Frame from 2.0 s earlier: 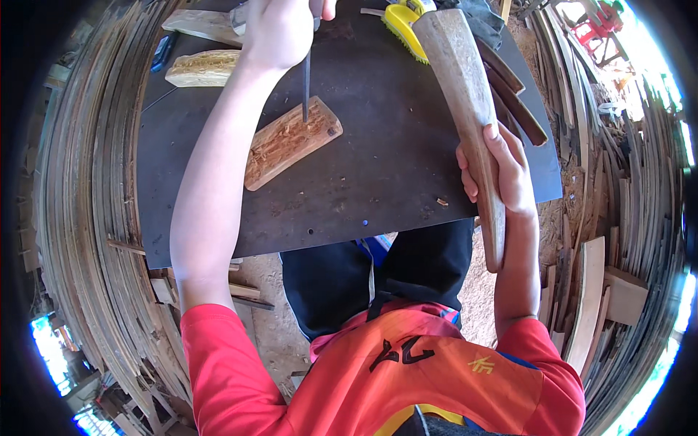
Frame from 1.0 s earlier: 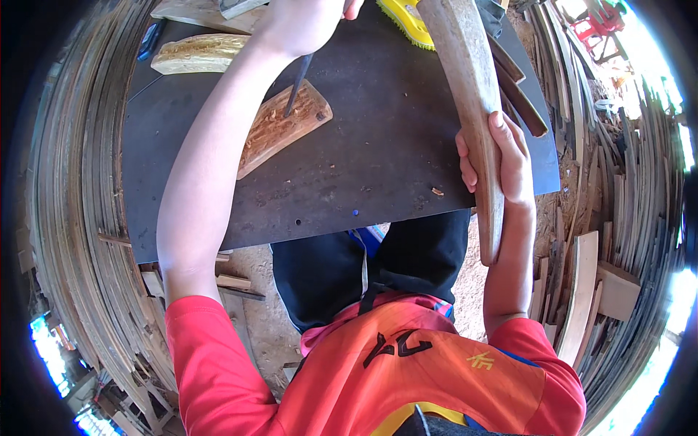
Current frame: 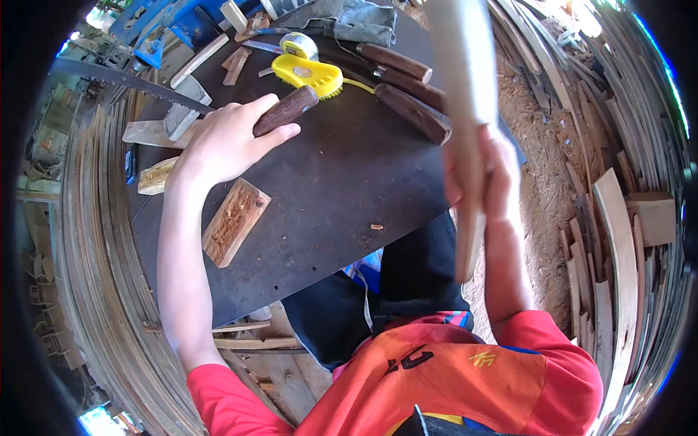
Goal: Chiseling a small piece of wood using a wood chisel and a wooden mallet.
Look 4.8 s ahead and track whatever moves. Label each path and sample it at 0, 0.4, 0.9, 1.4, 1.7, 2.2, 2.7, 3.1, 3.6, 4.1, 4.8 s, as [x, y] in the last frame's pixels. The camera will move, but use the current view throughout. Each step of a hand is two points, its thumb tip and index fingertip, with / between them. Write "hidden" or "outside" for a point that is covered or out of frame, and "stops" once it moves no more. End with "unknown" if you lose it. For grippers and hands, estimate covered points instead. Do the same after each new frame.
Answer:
long wooden mallet: [469, 125] [496, 125] [498, 116] [497, 120] [498, 116] [499, 119] [499, 117] [498, 118] [501, 117] stops
narrow chisel with reddish-brown handle: [262, 126] [287, 124] [281, 154] stops
chisel with thick gray-brown handle: [387, 94] [387, 94] [405, 111] [435, 60] [243, 69] [160, 194] [163, 169] [168, 159] [193, 139] [199, 131] [254, 115]
left hand: [293, 133]/[265, 118] [302, 137]/[282, 116] [404, 128]/[422, 106] [425, 84]/[430, 30] [150, 50]/outside [97, 167]/[142, 136] [91, 146]/[134, 103] [104, 124]/[141, 97] [149, 87]/[179, 75] [148, 79]/[167, 64] [256, 48]/[273, 40]
right hand: [487, 118]/[452, 137] [519, 92]/[485, 107] [512, 93]/[486, 104] [513, 94]/[483, 110] [515, 92]/[486, 106] [514, 91]/[487, 105] [512, 91]/[488, 106] [513, 92]/[487, 107] [513, 93]/[487, 109] [520, 91]/[490, 102] [520, 92]/[490, 105]

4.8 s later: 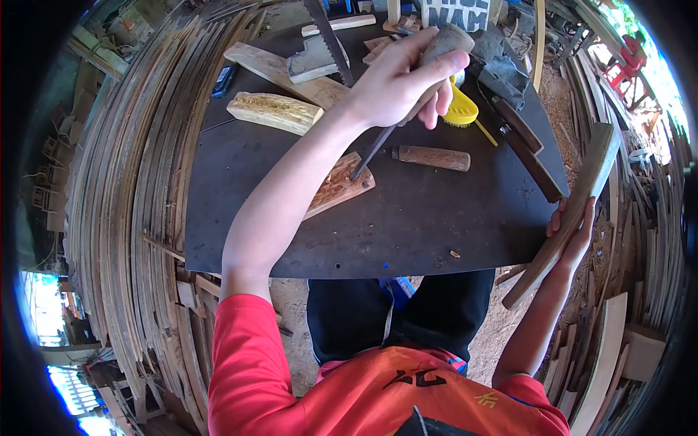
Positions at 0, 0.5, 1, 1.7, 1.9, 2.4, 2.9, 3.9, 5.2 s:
long wooden mallet: [574, 216] [573, 219] [570, 213] [569, 213] [569, 213] [570, 213] [577, 209] [594, 175] [556, 161]
chisel with thick gray-brown handle: [410, 109] [418, 108] [400, 110] [398, 109] [404, 111] [408, 112] [411, 104] [435, 128] [382, 105]
left hand: [460, 62]/[463, 61] [469, 101]/[460, 78] [449, 86]/[443, 70] [445, 91]/[445, 64] [456, 100]/[445, 68] [457, 109]/[449, 85] [463, 109]/[448, 92] [483, 128]/[466, 117] [429, 55]/[440, 60]
right hand: [596, 199]/[569, 199] [594, 203]/[567, 207] [592, 198]/[568, 201] [590, 197]/[567, 199] [590, 198]/[567, 200] [591, 198]/[567, 200] [592, 201]/[574, 201] [593, 145]/[569, 171] [566, 149]/[546, 158]

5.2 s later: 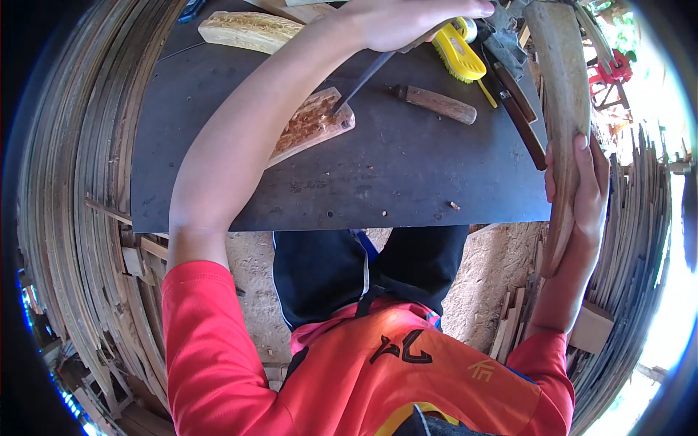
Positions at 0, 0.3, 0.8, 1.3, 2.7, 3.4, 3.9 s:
long wooden mallet: [567, 136] [568, 133] [582, 134] [583, 134] [581, 96] [591, 110] [573, 120]
chisel with thick gray-brown handle: [410, 38] [408, 34] [405, 21] [399, 20] [426, 30] [435, 45] [398, 8]
left hand: [485, 7]/[484, 14] outside outside outside [492, 2]/outside [496, 33]/[490, 18] outside
right hand: [582, 129]/[554, 131] [582, 128]/[554, 130] [598, 132]/[571, 127] [601, 134]/[574, 128] [608, 82]/[586, 92] [592, 99]/[575, 110] [588, 114]/[570, 127]

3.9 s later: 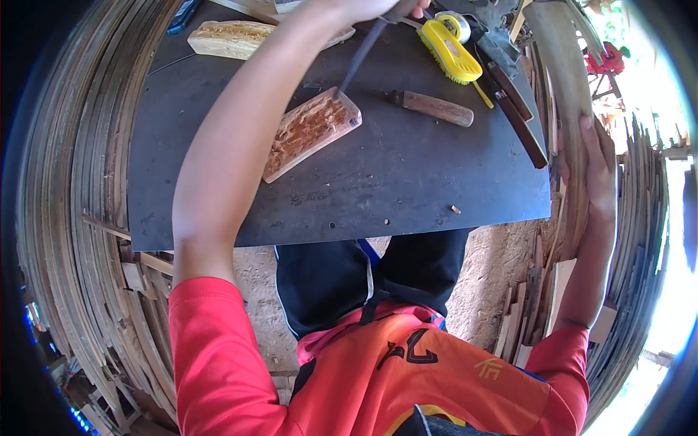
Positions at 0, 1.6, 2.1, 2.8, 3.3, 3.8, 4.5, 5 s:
long wooden mallet: [571, 120] [589, 132] [567, 113] [553, 120] [593, 120] [594, 121] [585, 143] [602, 165]
chisel with thick gray-brown handle: [395, 13] [420, 42] [434, 53] [409, 43] [421, 50] [416, 50] [435, 64] [438, 70]
left hand: outside [489, 23]/[468, 40] [506, 52]/[488, 51] [487, 11]/[474, 24] [503, 32]/[483, 37] [490, 37]/[467, 42] [506, 69]/[493, 69] [497, 73]/[476, 74]
right hand: [586, 113]/[568, 126] [602, 132]/[577, 131] [589, 99]/[561, 114] [572, 106]/[545, 125] [610, 105]/[574, 117] [612, 109]/[579, 122] [592, 143]/[567, 149] [596, 157]/[573, 157]

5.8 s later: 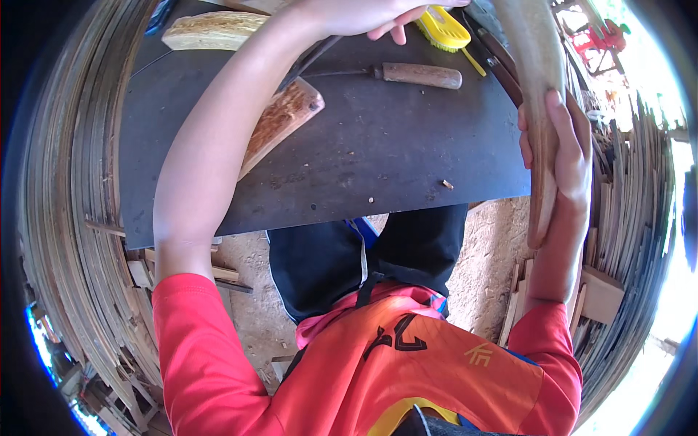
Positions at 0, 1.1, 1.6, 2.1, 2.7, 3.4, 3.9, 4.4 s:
long wooden mallet: [543, 104] [550, 69] [513, 43] [517, 48] [519, 45] [566, 75] [559, 92] [505, 58]
chisel with thick gray-brown handle: [365, 19] [365, 10] [358, 7] [378, 26] [365, 19] [381, 20] [370, 34] outside
left hand: outside outside/[410, 3] outside [446, 9]/[446, 24] outside/[430, 8] [438, 8]/[433, 23] [423, 13]/[416, 34] outside
right hand: [562, 86]/[533, 89] [563, 76]/[533, 58] [533, 32]/[497, 34] [542, 39]/[509, 56] [538, 49]/[507, 56] [555, 66]/[533, 85] [560, 79]/[535, 92] [519, 43]/[487, 47]

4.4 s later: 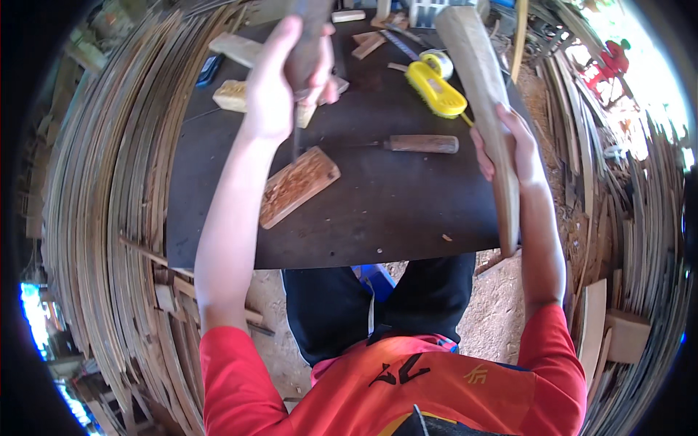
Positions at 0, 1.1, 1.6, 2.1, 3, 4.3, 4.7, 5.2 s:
long wooden mallet: [491, 120] [486, 149] [475, 151] [477, 153] [476, 157] [470, 152] [469, 145] [469, 145]
chisel with thick gray-brown handle: [302, 71] [299, 77] [264, 132] [205, 159] [279, 188] [290, 145] [356, 124] [353, 120]
small carved reddish wood block: [298, 186] [298, 186] [298, 186] [298, 186] [338, 199] [331, 200] stops
left hand: [277, 21]/[332, 32] [344, 34]/[328, 43] [241, 85]/[267, 82] [248, 145]/[224, 139] [310, 192]/[293, 179] [280, 47]/[305, 70] [390, 47]/[383, 78] [383, 72]/[394, 56]
right hand: [500, 104]/[477, 112] [484, 108]/[469, 149] [470, 118]/[455, 138] [471, 118]/[455, 137] [471, 119]/[454, 140] [478, 116]/[454, 150] [484, 114]/[458, 148] [482, 116]/[454, 144]

